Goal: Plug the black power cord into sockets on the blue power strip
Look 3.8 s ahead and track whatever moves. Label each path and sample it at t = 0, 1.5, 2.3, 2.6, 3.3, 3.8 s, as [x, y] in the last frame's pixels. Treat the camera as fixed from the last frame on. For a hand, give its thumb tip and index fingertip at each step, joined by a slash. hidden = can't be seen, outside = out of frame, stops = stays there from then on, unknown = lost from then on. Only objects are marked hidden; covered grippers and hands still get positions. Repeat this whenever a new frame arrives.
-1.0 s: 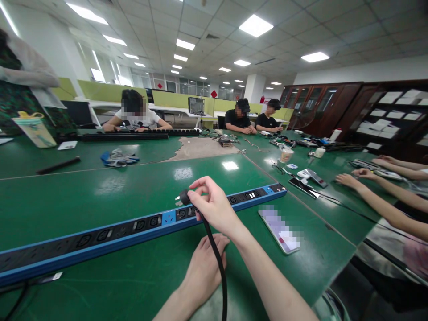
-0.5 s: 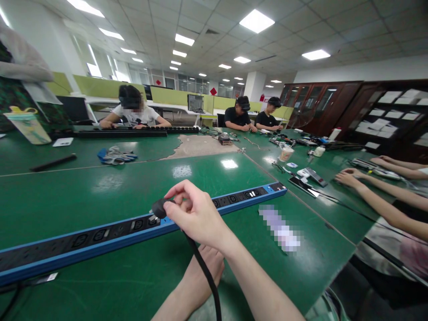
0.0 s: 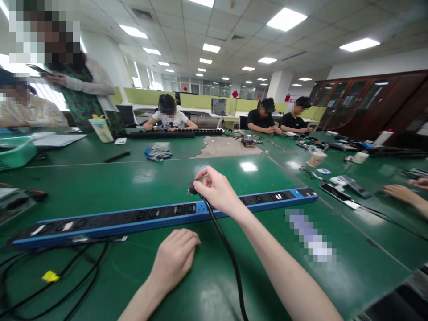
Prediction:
black power cord: [226, 243] [107, 273] [97, 278] [111, 271] stops
left hand: [192, 245]/[200, 246] [63, 222]/[79, 217] [70, 222]/[83, 218] [81, 233]/[88, 217] [88, 237]/[89, 215] [86, 238]/[89, 217]
right hand: [196, 185]/[197, 181] [77, 216]/[88, 214] [74, 217]/[83, 214] [75, 216]/[89, 211] [83, 213]/[92, 215] [78, 215]/[88, 214]

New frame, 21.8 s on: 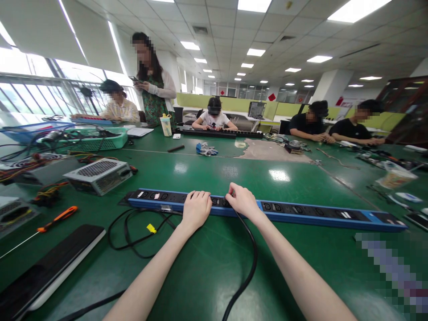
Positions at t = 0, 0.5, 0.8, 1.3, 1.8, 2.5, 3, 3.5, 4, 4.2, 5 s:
black power cord: [255, 254] [251, 258] [252, 257] [249, 256] [248, 259] [249, 259] [246, 257] [244, 256] [244, 256] [243, 255] [293, 255]
right hand: [229, 195]/[231, 196] [225, 198]/[226, 196] [224, 199]/[225, 198] [224, 200]/[224, 198] [224, 198]/[225, 197] [224, 198]/[225, 197] [225, 199]/[225, 198] [224, 199]/[226, 198] [225, 197]/[226, 197] [226, 198]/[227, 198] [278, 191]/[279, 191]

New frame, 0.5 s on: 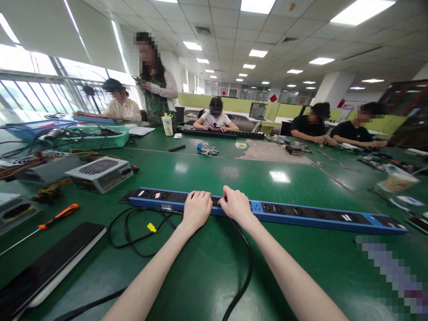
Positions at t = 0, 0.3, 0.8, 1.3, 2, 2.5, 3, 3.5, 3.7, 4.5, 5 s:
black power cord: [251, 259] [252, 258] [249, 257] [248, 259] [248, 260] [246, 258] [244, 256] [244, 257] [242, 255] [293, 257] [292, 263]
left hand: [211, 198]/[213, 196] [211, 198]/[213, 196] [211, 198]/[213, 196] [211, 198]/[213, 196] [212, 199]/[213, 197] [212, 198]/[213, 196] [212, 198]/[214, 197] [212, 198]/[214, 197] [212, 198]/[214, 197] [218, 200]/[221, 194] [251, 202]/[250, 202]
right hand: [226, 198]/[227, 197] [225, 199]/[226, 198] [224, 200]/[225, 199] [225, 198]/[226, 197] [225, 198]/[225, 197] [225, 199]/[225, 198] [225, 199]/[226, 198] [226, 198]/[227, 197] [226, 198]/[228, 198] [279, 192]/[280, 192] [267, 200]/[269, 200]

